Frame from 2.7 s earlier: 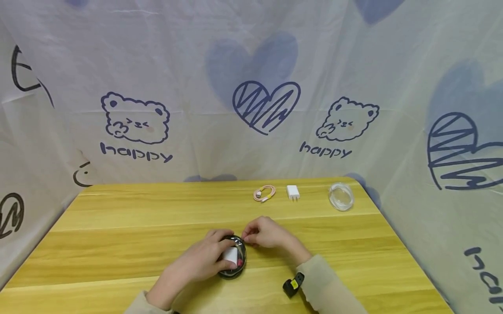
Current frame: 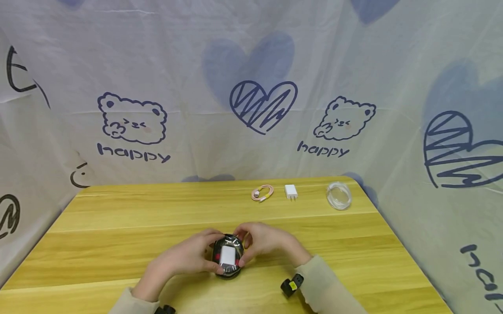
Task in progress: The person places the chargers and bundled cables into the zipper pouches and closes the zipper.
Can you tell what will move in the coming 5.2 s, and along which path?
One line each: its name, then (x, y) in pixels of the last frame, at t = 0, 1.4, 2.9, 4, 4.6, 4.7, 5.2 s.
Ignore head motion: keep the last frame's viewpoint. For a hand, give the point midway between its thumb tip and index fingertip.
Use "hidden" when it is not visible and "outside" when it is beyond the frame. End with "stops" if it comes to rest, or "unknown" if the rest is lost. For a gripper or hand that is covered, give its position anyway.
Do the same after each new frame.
black zipper pouch with clear window: (228, 256) (199, 209) (195, 201) stops
white transparent zipper pouch: (339, 195) (339, 195) (339, 195) (337, 196) (336, 197) (335, 198) (320, 208)
left hand: (225, 248) (195, 206) (212, 194) (272, 193) (298, 194) (300, 194) (309, 202)
right hand: (236, 245) (208, 202) (255, 188) (332, 179) (333, 184) (331, 185) (317, 194)

